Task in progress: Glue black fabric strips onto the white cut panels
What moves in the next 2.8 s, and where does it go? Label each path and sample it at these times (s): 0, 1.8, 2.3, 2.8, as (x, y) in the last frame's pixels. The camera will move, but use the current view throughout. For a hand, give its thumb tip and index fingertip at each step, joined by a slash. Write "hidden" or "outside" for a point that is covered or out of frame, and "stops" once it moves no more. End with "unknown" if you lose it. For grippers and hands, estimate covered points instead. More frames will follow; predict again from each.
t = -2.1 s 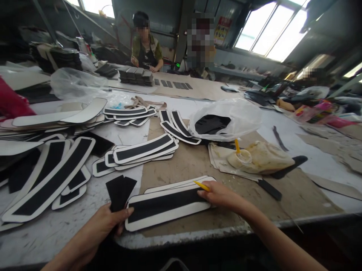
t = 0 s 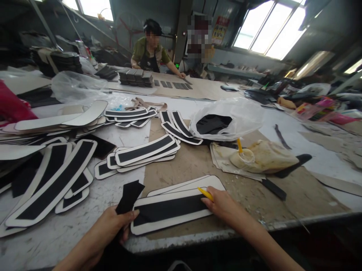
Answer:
yellow-handled glue brush: (208, 195) (232, 211) (256, 224) (271, 239)
bunch of black fabric strips: (128, 199) hidden hidden (91, 240)
single black fabric strip: (172, 208) (174, 222) (176, 232) (184, 245)
white cut panel: (173, 209) (179, 241) (188, 268) outside
right hand: (204, 199)/(207, 199) (219, 212)/(218, 213) (236, 223)/(235, 228) (242, 232)/(246, 242)

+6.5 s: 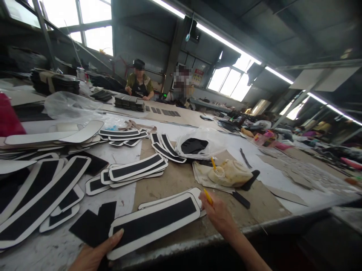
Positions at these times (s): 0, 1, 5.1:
yellow-handled glue brush: (209, 199) (188, 216) (252, 192)
bunch of black fabric strips: hidden (103, 223) (130, 205)
single black fabric strip: (157, 221) (153, 225) (136, 168)
white cut panel: (157, 223) (153, 226) (136, 169)
right hand: (202, 195)/(201, 203) (173, 214)/(179, 226) (242, 184)/(246, 188)

